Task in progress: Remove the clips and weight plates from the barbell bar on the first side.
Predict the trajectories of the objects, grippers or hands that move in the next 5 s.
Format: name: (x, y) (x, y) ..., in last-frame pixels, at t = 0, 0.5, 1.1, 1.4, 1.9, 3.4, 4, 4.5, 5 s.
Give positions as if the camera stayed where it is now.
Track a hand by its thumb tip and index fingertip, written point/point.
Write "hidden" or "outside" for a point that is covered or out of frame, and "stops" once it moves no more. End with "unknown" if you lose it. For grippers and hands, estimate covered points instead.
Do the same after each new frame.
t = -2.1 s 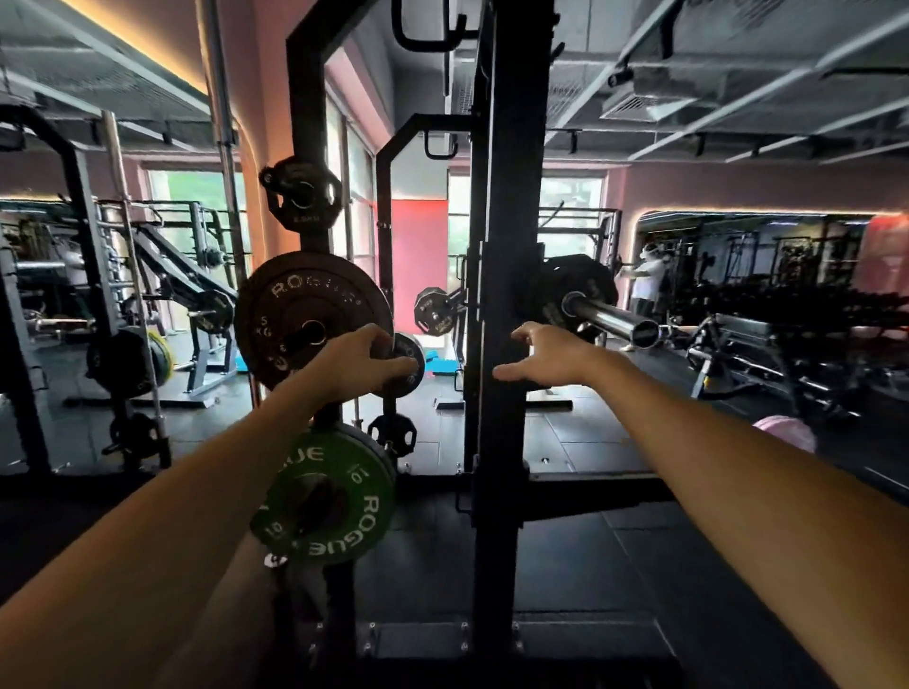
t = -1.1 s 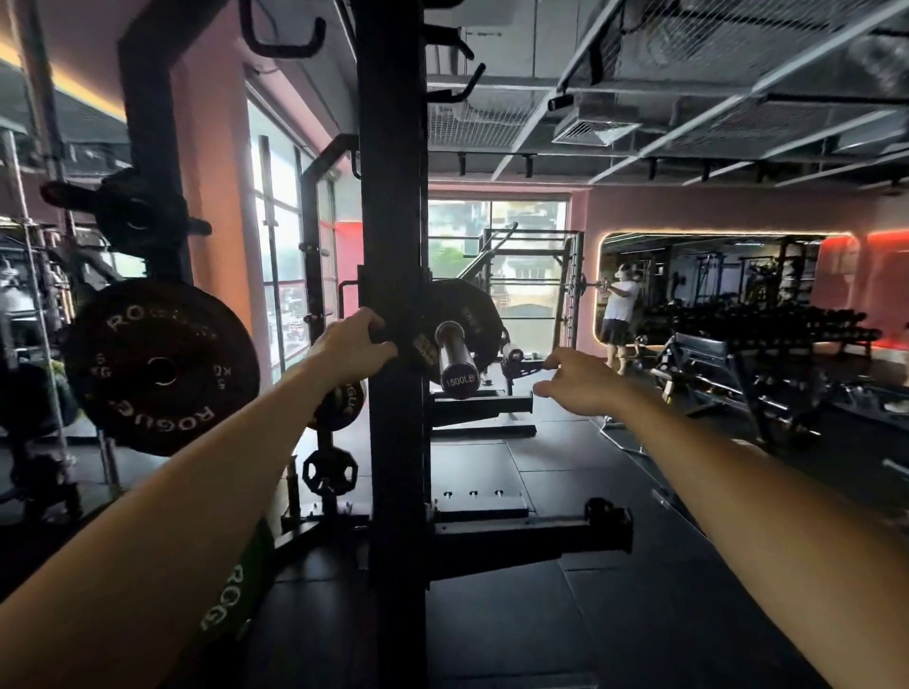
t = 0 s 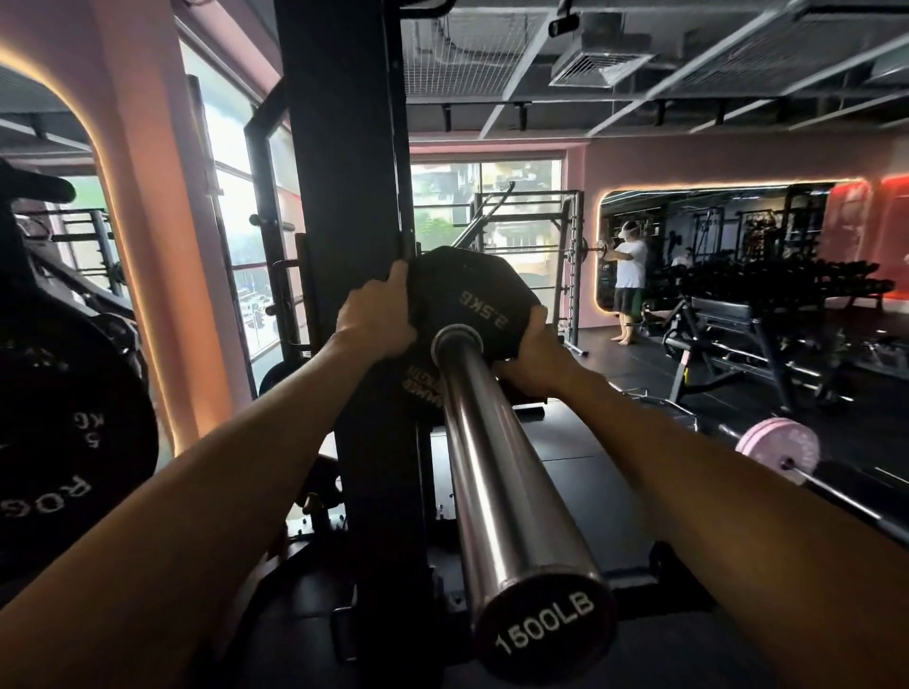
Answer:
black 2.5 kg Hammer Strength plate: (460, 340) (460, 355) (517, 540) outside hidden outside outside outside outside
left hand: (406, 328)/(399, 284) (393, 348)/(394, 328) (328, 512)/(345, 479) unknown
right hand: (489, 370)/(522, 314) (526, 349)/(524, 307) (704, 533)/(677, 432) unknown

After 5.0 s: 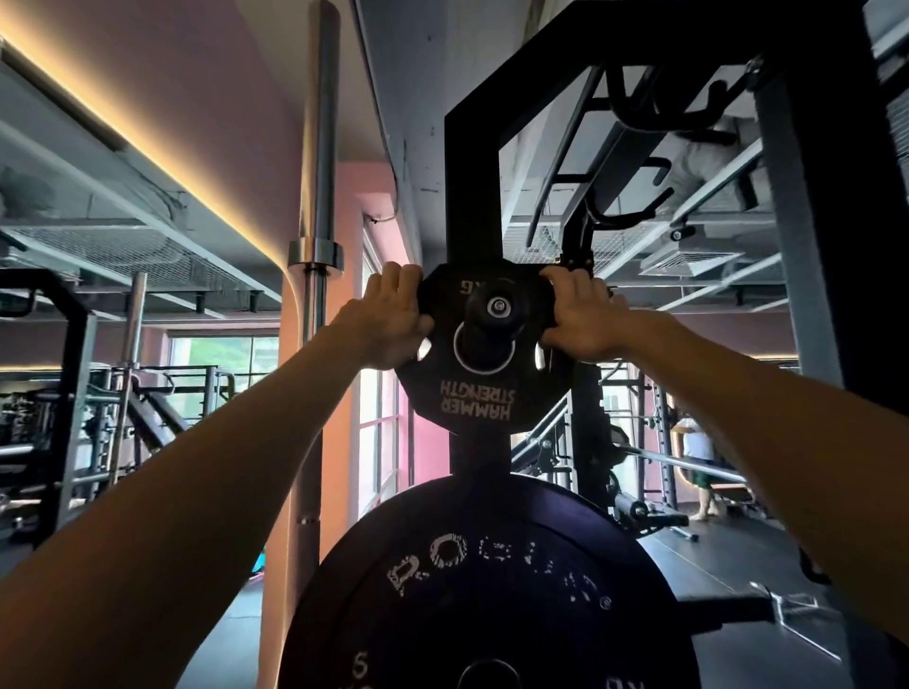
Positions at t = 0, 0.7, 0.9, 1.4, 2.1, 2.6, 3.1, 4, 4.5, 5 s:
left hand: (426, 317)/(414, 291) (431, 380)/(409, 332) (458, 427)/(434, 369) outside/(738, 592) unknown
right hand: (542, 335)/(542, 272) (544, 381)/(567, 331) (593, 420)/(604, 353) outside unknown

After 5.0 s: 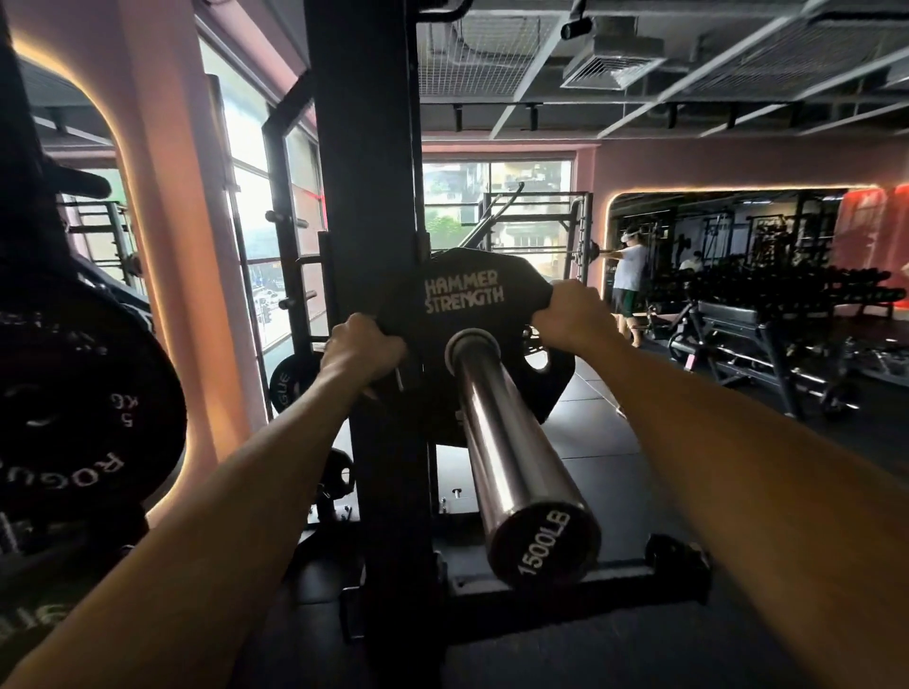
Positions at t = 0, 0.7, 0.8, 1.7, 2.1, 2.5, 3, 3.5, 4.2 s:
black 5 kg Hammer Strength plate: (473, 351) (527, 507) (519, 585) hidden outside outside outside outside outside
left hand: (398, 348)/(384, 346) (306, 512)/(334, 481) (199, 635)/(270, 567) unknown
right hand: (543, 319)/(545, 317) (780, 538)/(773, 521) (853, 648)/(865, 644) unknown

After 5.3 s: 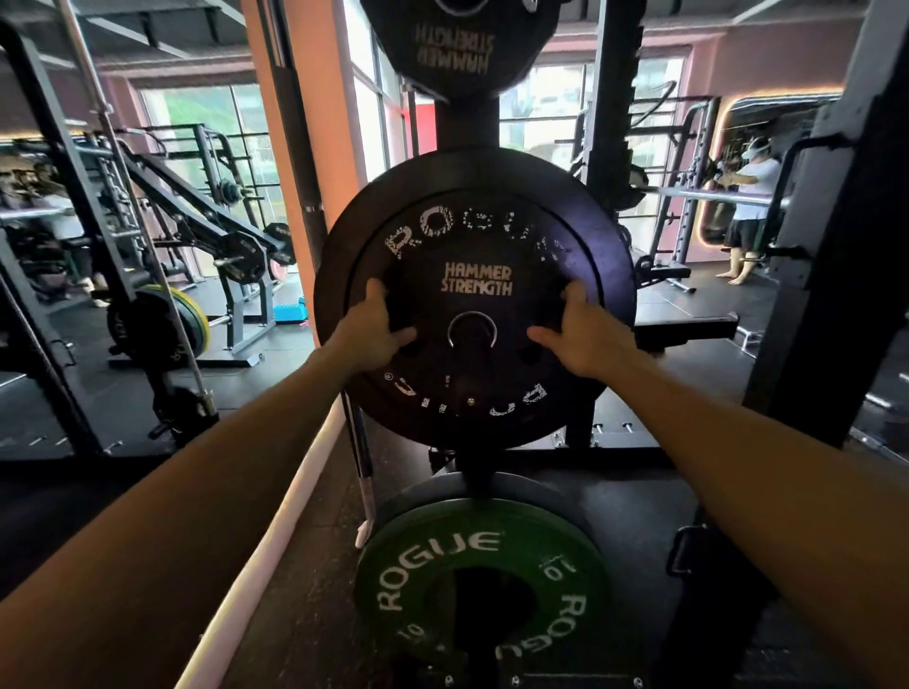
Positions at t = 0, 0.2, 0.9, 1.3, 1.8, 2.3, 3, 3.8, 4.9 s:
left hand: (416, 336)/(386, 294) (438, 363)/(412, 326) outside/(493, 553) unknown
right hand: (530, 332)/(564, 299) (534, 348)/(561, 325) outside/(840, 436) unknown

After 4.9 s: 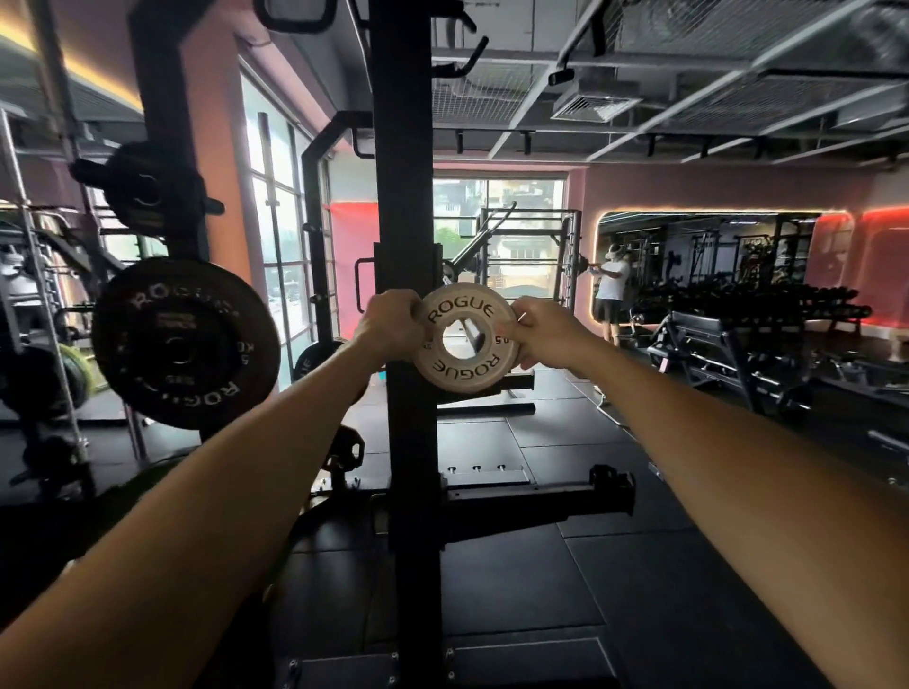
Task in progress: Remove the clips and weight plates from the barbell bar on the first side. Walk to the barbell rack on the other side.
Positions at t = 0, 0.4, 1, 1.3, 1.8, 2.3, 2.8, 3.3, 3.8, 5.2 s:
small white 0.5 kg Rogue plate: (463, 338) (232, 342) outside outside (38, 225) (95, 175) (117, 183) (143, 191) (137, 192) hidden
left hand: (421, 321)/(423, 317) (167, 323)/(173, 313) outside outside (9, 215)/(14, 206) (71, 163)/(72, 155) (96, 168)/(95, 163) (128, 177)/(112, 171) (167, 237)/(162, 245) outside
right hand: (496, 325)/(502, 324) (260, 330)/(285, 334) outside outside (59, 218)/(86, 221) (114, 164)/(134, 173) (133, 171)/(153, 178) (161, 180)/(180, 203) (194, 222)/(215, 223) outside

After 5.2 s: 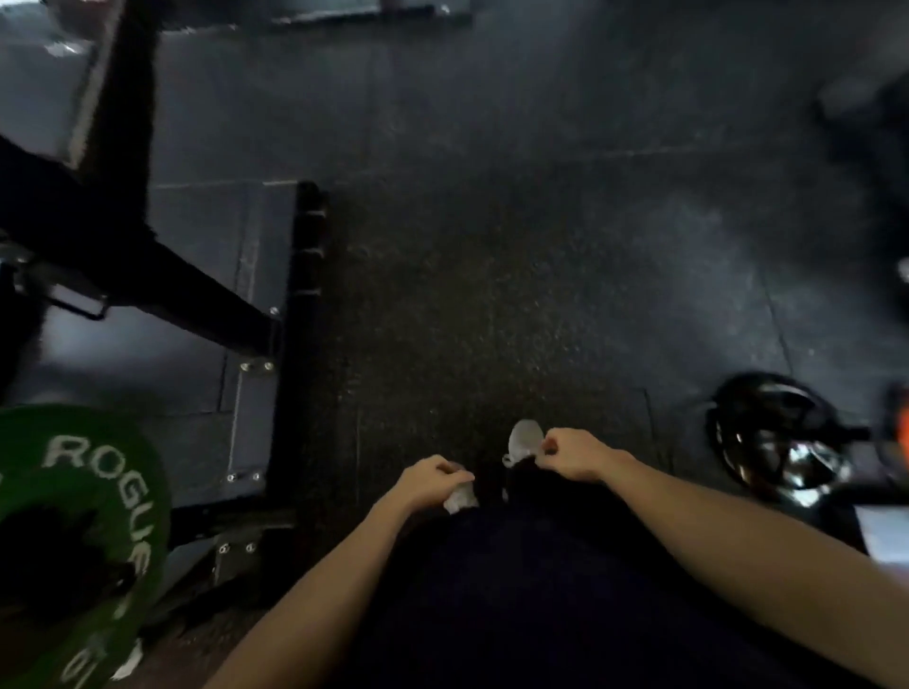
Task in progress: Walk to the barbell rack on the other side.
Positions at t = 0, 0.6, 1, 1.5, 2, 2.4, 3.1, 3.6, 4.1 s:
left hand: (475, 471)/(462, 475) (559, 362)/(545, 364) (613, 251)/(593, 261) (595, 104)/(582, 120) outside/(558, 14) outside outside outside outside
right hand: (535, 458)/(546, 461) (668, 393)/(669, 403) (710, 280)/(711, 290) (692, 88)/(695, 102) outside outside outside outside outside

